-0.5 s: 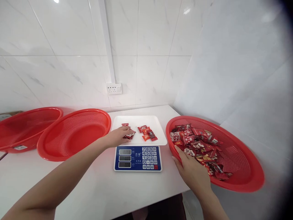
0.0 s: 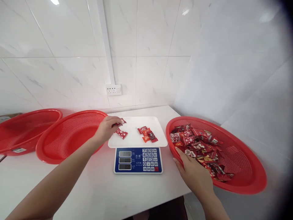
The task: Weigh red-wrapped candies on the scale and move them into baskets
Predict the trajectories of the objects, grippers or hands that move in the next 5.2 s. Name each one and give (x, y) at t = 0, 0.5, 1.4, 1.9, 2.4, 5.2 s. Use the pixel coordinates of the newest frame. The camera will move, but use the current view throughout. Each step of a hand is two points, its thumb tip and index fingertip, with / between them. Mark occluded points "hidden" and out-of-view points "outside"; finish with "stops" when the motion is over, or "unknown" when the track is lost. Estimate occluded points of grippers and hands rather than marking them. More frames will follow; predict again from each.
bunch of red-wrapped candies: (120, 123) (90, 136) stops
red polka-dot candy: (122, 133) (124, 134) (98, 145) stops
small red-wrapped candies: (143, 130) (143, 130) (146, 131) (125, 124) (96, 137) (96, 137)
orange and dark red candies: (150, 136) (150, 136) (150, 136) (150, 136) (151, 136) (92, 152)
left hand: (118, 124)/(121, 124) (119, 135)/(127, 131) (147, 131)/(149, 132) (121, 128)/(125, 127) (150, 134)/(148, 127) (141, 185)/(144, 184)
right hand: (177, 157)/(176, 149) (177, 157)/(175, 149) (176, 158)/(175, 148) (176, 158)/(175, 148) (176, 158)/(175, 149) (181, 144)/(178, 131)

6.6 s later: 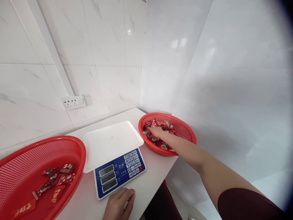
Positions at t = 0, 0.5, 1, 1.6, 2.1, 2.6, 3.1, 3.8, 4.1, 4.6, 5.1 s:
red polka-dot candy: hidden hidden hidden (133, 135) (125, 133) (125, 144) stops
orange-red candy: hidden hidden hidden (128, 127) (123, 124) (124, 126) (110, 144) stops
red and yellow candy bunch: hidden hidden hidden hidden hidden hidden hidden hidden (167, 131) (141, 129) (114, 142)
left hand: (133, 196)/(136, 194) (133, 196)/(136, 195) (133, 196)/(136, 194) (131, 195)/(135, 195) (126, 193)/(130, 189) (128, 194)/(132, 190) (128, 193)/(132, 190) (128, 193)/(131, 189) (129, 192)/(132, 189) (129, 194)/(133, 191) (129, 194)/(133, 192)

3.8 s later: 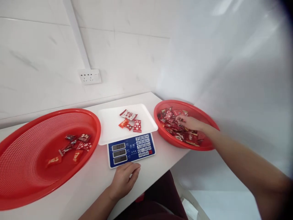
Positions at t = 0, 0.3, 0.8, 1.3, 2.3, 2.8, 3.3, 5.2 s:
red and yellow candy bunch: hidden (187, 121) (159, 114) (129, 122) (129, 122) (131, 122) (153, 108) hidden
left hand: (138, 170)/(142, 168) (139, 169)/(142, 167) (139, 170)/(143, 169) (139, 171)/(143, 169) (140, 172)/(143, 169) (135, 128)/(129, 114) (157, 114)/(152, 99) unknown
right hand: (178, 121)/(177, 120) (182, 116)/(181, 114) (158, 108)/(155, 107) (135, 119)/(129, 108) (170, 136)/(169, 131) (170, 136)/(168, 131) (170, 136)/(168, 131) (172, 138)/(168, 131)

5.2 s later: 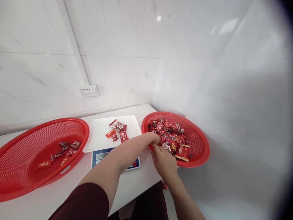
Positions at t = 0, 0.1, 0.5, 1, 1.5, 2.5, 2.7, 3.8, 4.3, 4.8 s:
orange-red candy: hidden hidden hidden (86, 144) (101, 201) hidden hidden hidden hidden hidden
dark red candy: hidden hidden (137, 121) (114, 136) stops
right hand: (154, 150)/(151, 143) (154, 151)/(152, 144) (153, 150)/(152, 144) (153, 151)/(153, 144) (152, 150)/(154, 144) (163, 139)/(158, 139) (154, 141)/(153, 141) (151, 149)/(151, 140) (154, 150)/(151, 141) (154, 151)/(152, 141)

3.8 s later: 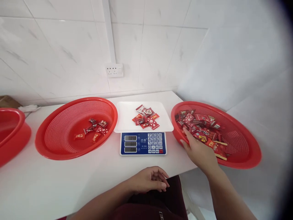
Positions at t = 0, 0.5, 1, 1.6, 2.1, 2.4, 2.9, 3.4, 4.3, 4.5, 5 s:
red plastic basket: (10, 131) (10, 131) (10, 131) (10, 131) (19, 132) (52, 126) (64, 126) stops
red plastic basket: (77, 128) (77, 128) (79, 127) (13, 108) (2, 122) outside stops
red polka-dot candy: (153, 123) (153, 123) (153, 123) (153, 123) (153, 123) (153, 123) (153, 123) (148, 124) (150, 118) (124, 108) (57, 132)
dark red candy: (141, 121) (141, 121) (141, 121) (141, 121) (141, 121) (141, 121) (141, 121) (141, 121) (141, 121) (141, 121) (135, 122)
left hand: (168, 187)/(168, 179) (169, 188)/(169, 180) (105, 142)/(105, 135) (77, 142)/(66, 128) (57, 127)/(51, 128) (81, 133)/(78, 131) (99, 137)/(100, 130) (109, 146)/(112, 144) (113, 149)/(117, 147) stops
right hand: (183, 140)/(183, 130) (187, 141)/(182, 131) (186, 142)/(182, 131) (185, 141)/(182, 132) (185, 141)/(182, 132) (184, 141)/(182, 132) (167, 135)/(164, 127) (143, 126)/(143, 120) (149, 116)/(148, 116) (120, 106)/(120, 104) (130, 124)/(130, 118)

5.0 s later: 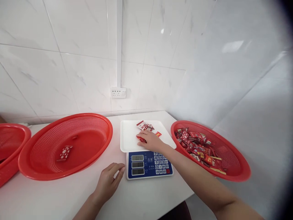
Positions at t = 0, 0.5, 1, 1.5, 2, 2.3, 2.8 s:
white and red candy packet: (145, 126) (145, 126) (139, 126) (146, 128) (146, 132) (146, 131) (122, 118)
orange-red candy: (141, 139) (132, 126) (86, 142) stops
dark red candy: (143, 141) (134, 127) (73, 138) stops
right hand: (138, 143)/(136, 136) (129, 122)/(128, 129) (134, 128)/(137, 120) (148, 127)/(143, 126) (158, 139)/(153, 135) (150, 133)/(147, 128) (119, 120)/(120, 115)

